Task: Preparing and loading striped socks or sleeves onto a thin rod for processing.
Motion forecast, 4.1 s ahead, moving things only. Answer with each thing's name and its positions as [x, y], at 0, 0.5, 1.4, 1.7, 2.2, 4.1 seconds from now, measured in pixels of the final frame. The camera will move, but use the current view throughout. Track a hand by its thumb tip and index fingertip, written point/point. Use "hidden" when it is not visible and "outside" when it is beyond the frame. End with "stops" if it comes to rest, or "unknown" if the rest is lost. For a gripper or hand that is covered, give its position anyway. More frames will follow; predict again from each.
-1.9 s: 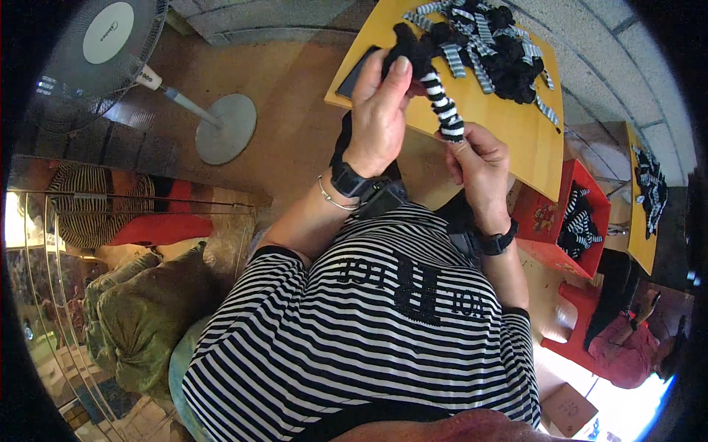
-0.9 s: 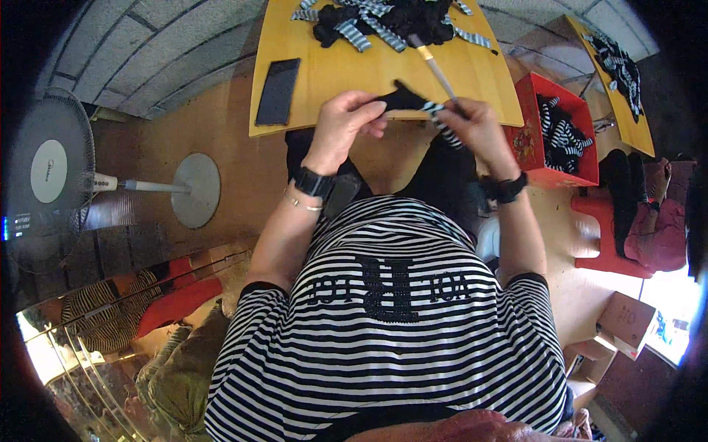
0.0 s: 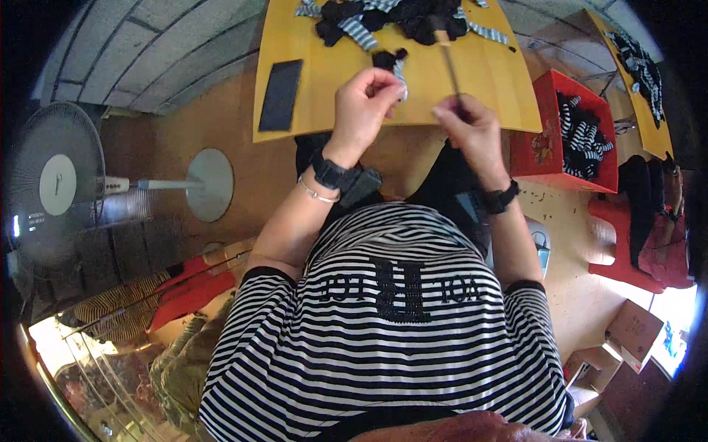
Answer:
thin black rod: [451, 71] [383, 91] [394, 84] [390, 93] [390, 75] [402, 80]
black-and-white striped sock: [396, 73] [382, 112] [397, 116] [402, 107] [391, 115] [393, 137]
left hand: [401, 87]/[397, 86] [387, 130]/[382, 114] [395, 128]/[384, 128] [391, 125]/[381, 119] [384, 123]/[390, 120] [382, 143]/[374, 140]
right hand: [438, 112]/[442, 114] [392, 138]/[394, 137] [395, 138]/[394, 138] [402, 128]/[410, 121] [401, 116]/[403, 113] [401, 121]/[398, 124]

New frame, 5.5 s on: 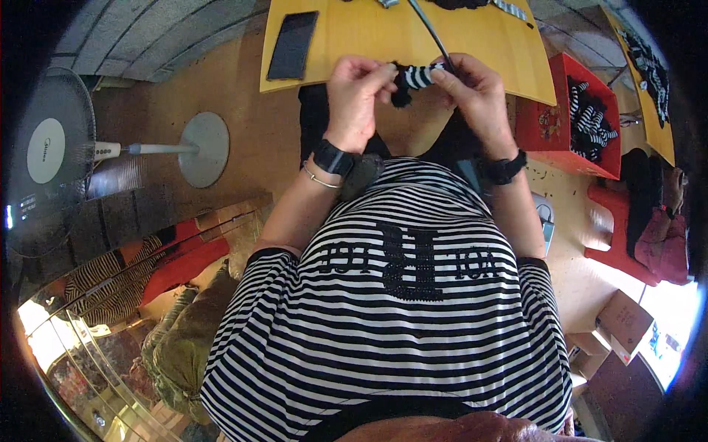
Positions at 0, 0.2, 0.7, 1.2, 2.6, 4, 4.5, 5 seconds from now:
thin black rod: [431, 32] [399, 35] [410, 63] [376, 72] [370, 64] [374, 68] [373, 70] [365, 59]
black-and-white striped sock: [413, 80] [413, 93] [341, 47] [334, 34] [324, 23] [274, 25] [295, 23] [299, 13]
left hand: [390, 67]/[378, 66] [393, 51]/[394, 50] [303, 28]/[333, 31] [312, 27]/[341, 24] [323, 21]/[345, 17] [259, 17]/[284, 16] [265, 15]/[308, 14] [292, 9]/[328, 14]
right hand: [434, 73]/[434, 67] [431, 76]/[426, 66] [445, 104]/[433, 101] [409, 108]/[400, 96] [398, 99]/[386, 81] [421, 118]/[410, 103] [418, 111]/[404, 98] [403, 100]/[393, 88]

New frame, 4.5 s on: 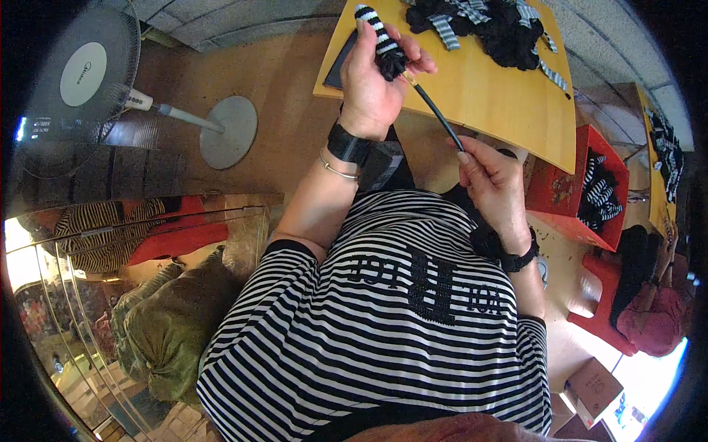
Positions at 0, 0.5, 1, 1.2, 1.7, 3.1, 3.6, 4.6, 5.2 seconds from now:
thin black rod: [433, 107] [429, 96] [432, 92] [432, 97] [434, 109] [438, 126] hidden hidden hidden
black-and-white striped sock: [382, 43] [391, 37] [396, 41] [410, 37] [401, 51] [390, 66] [413, 74] [395, 59] [416, 49]
left hand: [358, 26]/[396, 39] [388, 30]/[415, 46] [417, 55]/[445, 76] [433, 63]/[453, 83] [395, 25]/[415, 36] [371, 18]/[399, 21] [392, 26]/[414, 30] [349, 5]/[374, 0] [378, 13]/[397, 11]
right hand: [462, 155]/[453, 140] [452, 143]/[447, 129] [439, 110]/[435, 100] [438, 105]/[436, 97] [436, 124]/[429, 125] [443, 133]/[435, 144] [445, 125]/[437, 135] [449, 126]/[442, 139] [443, 116]/[431, 133]

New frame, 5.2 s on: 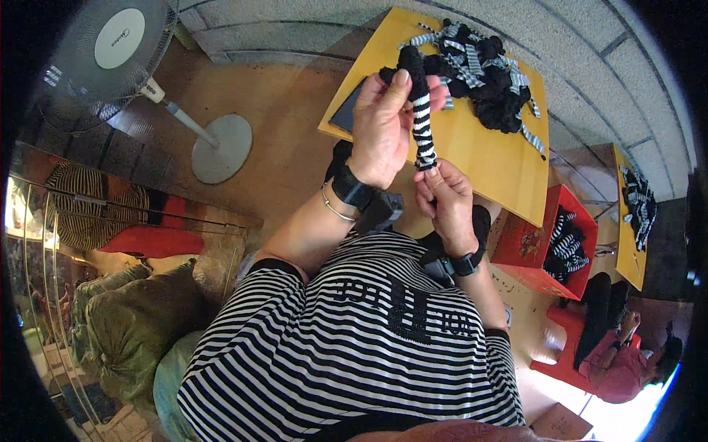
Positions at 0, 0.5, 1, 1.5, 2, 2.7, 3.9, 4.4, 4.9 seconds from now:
thin black rod: hidden hidden hidden hidden hidden [432, 172] hidden [552, 132] [540, 129]
black-and-white striped sock: [420, 107] [426, 110] [432, 110] [419, 115] [431, 120] [403, 119] hidden hidden hidden
left hand: [399, 73]/[413, 73] [403, 73]/[416, 70] [416, 71]/[424, 68] [404, 68]/[407, 70] [442, 89]/[437, 108] [380, 62]/[400, 78] unknown
right hand: [431, 167]/[419, 180] [441, 169]/[429, 181] [443, 166]/[431, 178] [442, 174]/[432, 188] [439, 169]/[432, 180] [435, 186]/[430, 195] [580, 218]/[578, 218] [545, 153]/[549, 152] [541, 154]/[547, 154]

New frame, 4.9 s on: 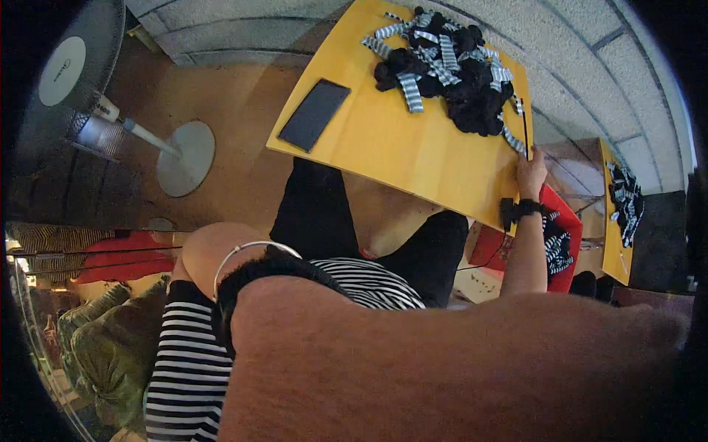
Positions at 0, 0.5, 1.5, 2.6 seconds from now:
thin black rod: [524, 130] [526, 131] [482, 161] [424, 172]
black-and-white striped sock: [512, 139] [503, 136] [454, 216] [415, 232]
left hand: [444, 398]/[473, 387] [399, 404]/[423, 396] [434, 215]/[445, 191] [403, 216]/[405, 210]
right hand: [525, 158]/[532, 157] [521, 159]/[523, 162] [453, 216]/[462, 212] [415, 223]/[418, 221]

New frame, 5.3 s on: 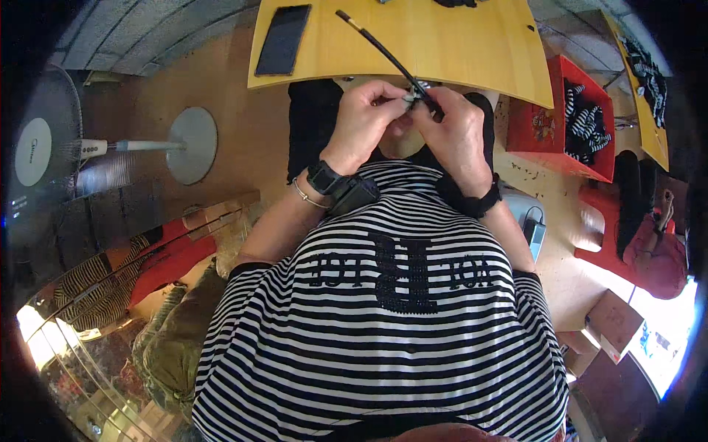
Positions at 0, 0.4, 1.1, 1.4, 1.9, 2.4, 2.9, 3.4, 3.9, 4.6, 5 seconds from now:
thin black rod: [387, 55] [410, 44] [413, 39] [427, 34] [415, 12] outside outside outside outside outside outside
black-and-white striped sock: [413, 97] [413, 101] [408, 92] [410, 84] [418, 73] [422, 16] [419, 16] [396, 17] [381, 16] [427, 48] [470, 78]
left hand: [404, 103]/[409, 100] [402, 97]/[407, 98] [389, 81]/[397, 88] [408, 85]/[403, 82] [411, 70]/[405, 58] [417, 18]/[404, 13] [417, 20]/[407, 15] [397, 19]/[382, 17] [373, 22]/[356, 20] [419, 50]/[407, 47] [454, 81]/[438, 76]
right hand: [419, 104]/[427, 97] [426, 97]/[421, 101] [423, 90]/[418, 96] [432, 85]/[425, 89] [428, 61]/[423, 65] [432, 19]/[431, 19] [429, 20]/[429, 20] [411, 18]/[411, 17] [395, 13]/[396, 11] [443, 41]/[444, 38] [459, 54]/[454, 53]

